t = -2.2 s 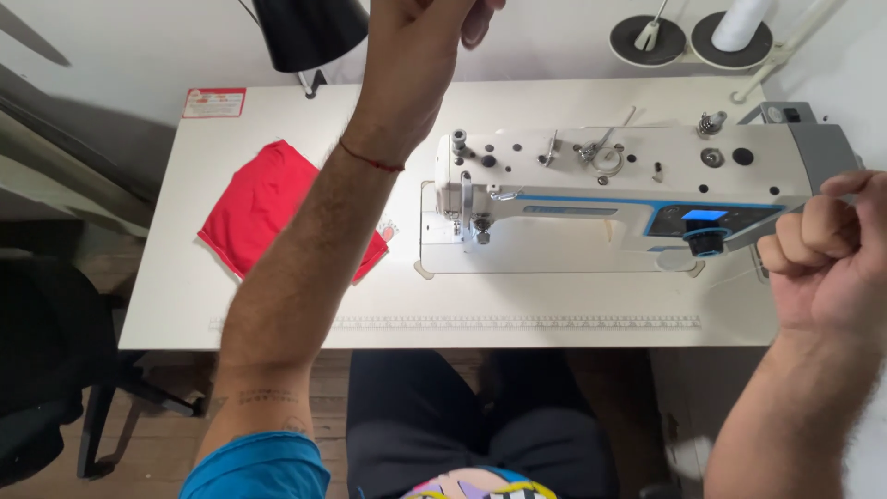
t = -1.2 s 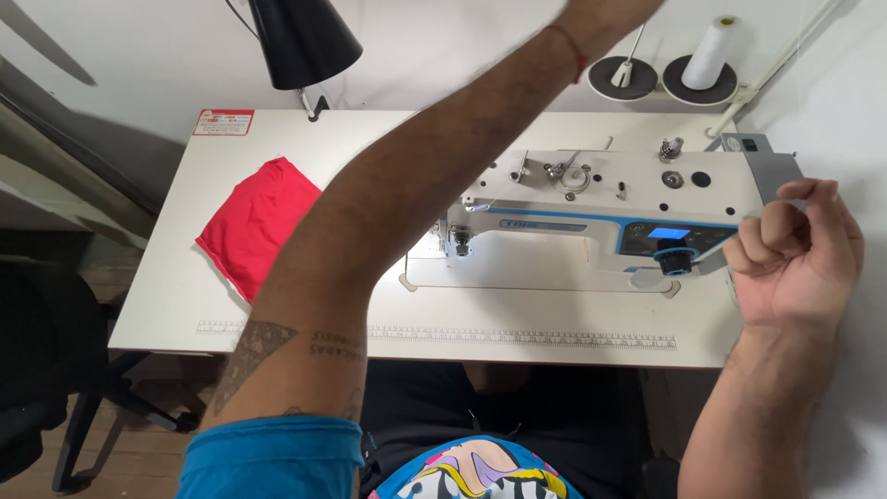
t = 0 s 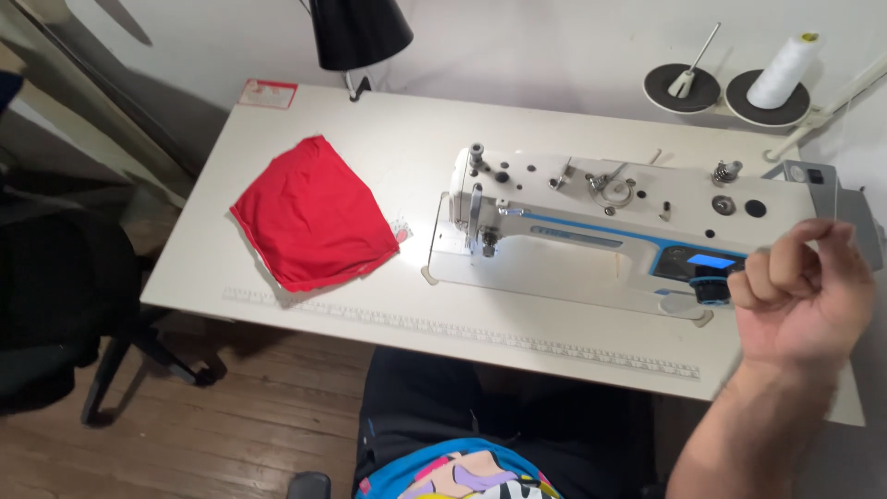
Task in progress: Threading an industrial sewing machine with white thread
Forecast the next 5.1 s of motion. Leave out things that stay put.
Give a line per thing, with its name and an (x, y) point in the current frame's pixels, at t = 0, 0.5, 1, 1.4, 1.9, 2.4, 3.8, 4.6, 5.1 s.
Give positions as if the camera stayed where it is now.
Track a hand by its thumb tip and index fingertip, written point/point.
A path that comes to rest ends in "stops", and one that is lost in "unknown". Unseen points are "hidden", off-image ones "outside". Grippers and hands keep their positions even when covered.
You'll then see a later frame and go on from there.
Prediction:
white thread strand: (836, 198) (786, 198) (750, 198) (689, 283) (725, 247) (743, 189) (715, 199) (703, 205) (697, 202)
right hand: (840, 230)/(802, 225) (801, 251)/(759, 258) (729, 270)/(697, 265) (666, 311)/(655, 337) (762, 258)/(750, 233) (778, 179)/(771, 168) (781, 160)/(775, 164) (768, 167)/(765, 171) (778, 171)/(772, 172)

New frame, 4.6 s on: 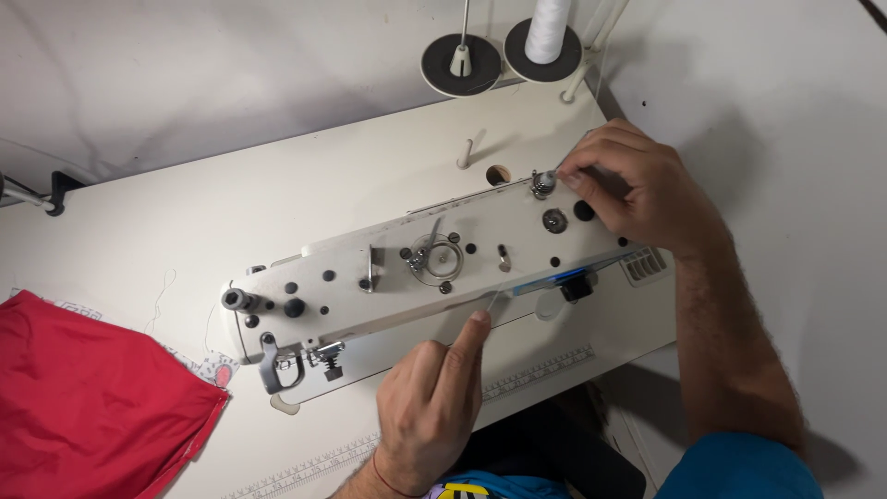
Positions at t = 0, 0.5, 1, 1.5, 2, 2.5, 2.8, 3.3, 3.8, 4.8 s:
white thread strand: (521, 247) (514, 247) (508, 257) (499, 258) (528, 276) (543, 317) (522, 262) (576, 222) (447, 138) (505, 125)
left hand: (473, 341)/(477, 312) (454, 336)/(456, 322) (441, 349)/(441, 346) (421, 358)/(425, 352) (483, 390)/(489, 386) (524, 412)/(530, 402) (482, 390)/(478, 376) (554, 363)/(564, 338) (414, 148)/(408, 147) (361, 208)/(356, 198)
right hand: (565, 175)/(563, 177) (575, 176)/(570, 177) (579, 176)/(575, 182) (572, 177)/(568, 177) (571, 171)/(565, 172) (579, 166)/(576, 168) (579, 156)/(575, 159) (585, 122)/(583, 122) (518, 143)/(472, 111) (480, 46)/(474, 54)

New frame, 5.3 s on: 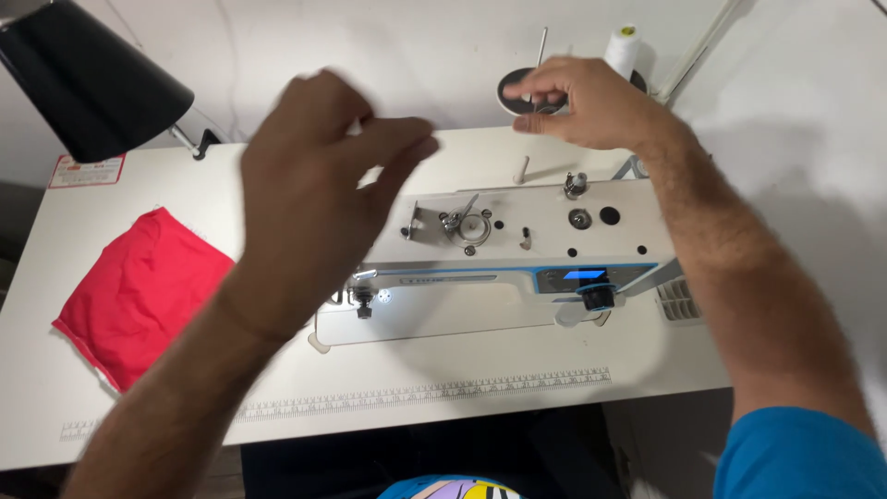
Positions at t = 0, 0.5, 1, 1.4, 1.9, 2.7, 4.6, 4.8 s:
white thread strand: (478, 128) (561, 118) (521, 109) (584, 110) (558, 126) (547, 132) (532, 180) (529, 178)
left hand: (435, 132)/(424, 122) (548, 42)/(522, 47) (504, 85)/(495, 105) (505, 134)/(497, 119) (549, 143)/(538, 151) (544, 132)/(521, 158) unknown
right hand: (516, 129)/(503, 90) (539, 17)/(582, 54) (535, 116)/(526, 111) (591, 53)/(494, 64) (536, 83)/(484, 53) (538, 113)/(509, 93) (567, 177)/(556, 183) (567, 178)/(555, 182)

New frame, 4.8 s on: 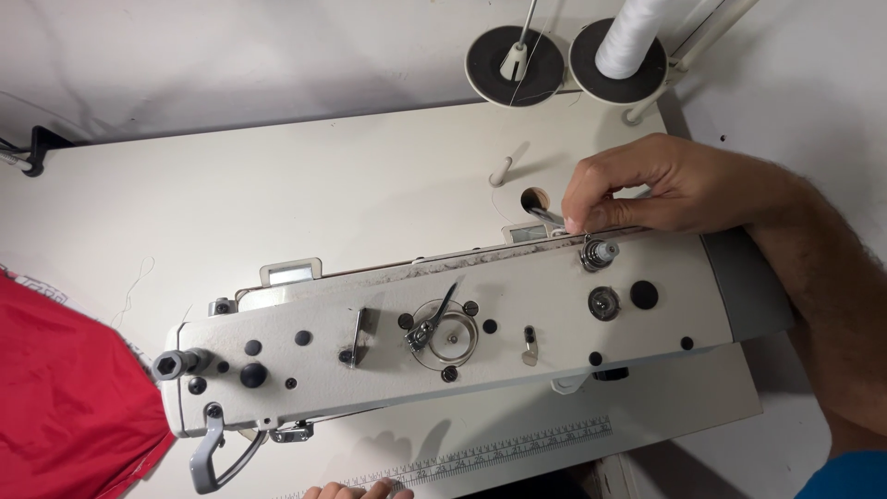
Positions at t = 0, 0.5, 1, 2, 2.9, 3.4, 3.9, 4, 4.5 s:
white thread strand: (534, 227) (537, 231) (562, 227) hidden hidden (660, 270) (637, 315) (619, 319) (576, 329)
right hand: (589, 231)/(571, 236) (594, 238)/(570, 242) (588, 226)/(569, 230) (592, 218)/(577, 219) (653, 243)/(664, 238) (646, 282)/(637, 272) (626, 332)/(618, 320) (613, 340)/(604, 320) (581, 378)/(579, 340)

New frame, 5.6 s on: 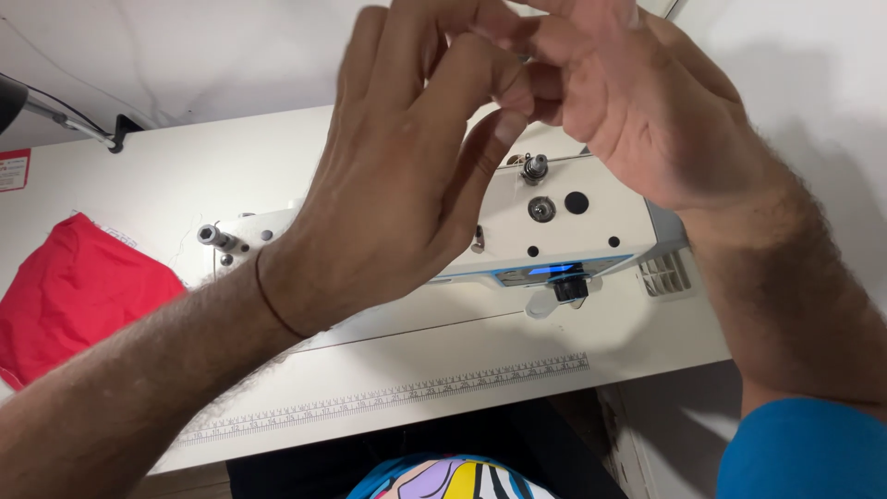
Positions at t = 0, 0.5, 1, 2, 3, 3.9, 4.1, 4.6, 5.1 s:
white thread strand: (529, 118) (545, 96) (549, 117) (514, 164) (505, 161) (453, 204) (464, 201) (471, 191) (475, 202)
left hand: (502, 97)/(507, 106) (508, 82)/(515, 83) (502, 124)/(508, 119) (469, 234)/(438, 221) (486, 180)/(492, 134) (366, 248)/(330, 217) (397, 236)/(361, 213) (410, 224)/(388, 213) (408, 237)/(383, 236)
right hand: (603, 18)/outside (545, 105)/(539, 108) (557, 112)/(558, 109) (527, 151)/(531, 165) (547, 172)/(531, 163) (563, 154)/(542, 144) (552, 171)/(527, 160) (561, 168)/(545, 165) (574, 173)/(574, 183)

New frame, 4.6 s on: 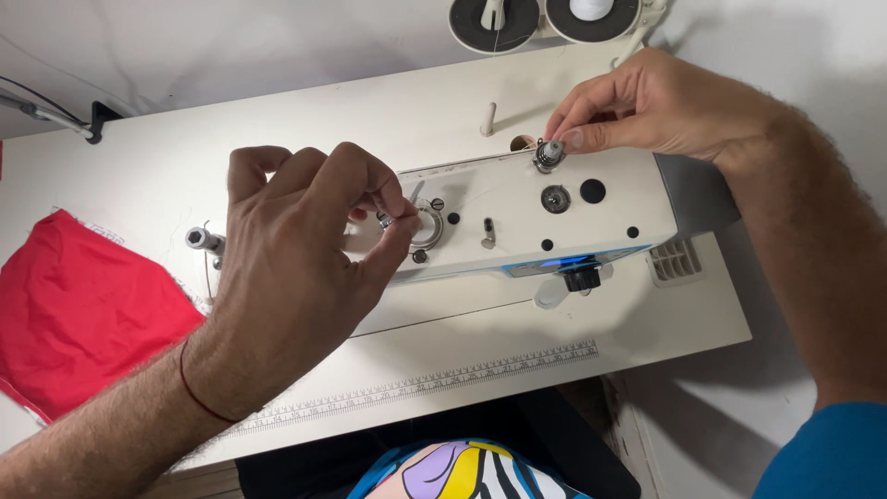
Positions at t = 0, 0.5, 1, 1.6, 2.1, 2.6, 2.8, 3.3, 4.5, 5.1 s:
white thread strand: (478, 183) (483, 195) (461, 214) (472, 217) (454, 229) (506, 197) (511, 191) (501, 181) (459, 186) (393, 203)
left hand: (412, 219)/(387, 209) (410, 234)/(383, 235) (360, 279)/(342, 277) (372, 290)/(357, 296) (346, 308)/(332, 326) (456, 257)/(441, 234) (449, 232)/(479, 220) (419, 237)/(455, 222) (379, 226)/(362, 229) (265, 260)/(225, 275)
right hand: (571, 151)/(553, 148) (584, 157)/(584, 166) (570, 161)/(566, 161) (561, 141)/(565, 144) (563, 144)/(557, 147) (564, 147)/(558, 148) (565, 144)/(560, 149) (556, 145)/(549, 149) (552, 142)/(544, 144) (559, 140)/(543, 136)

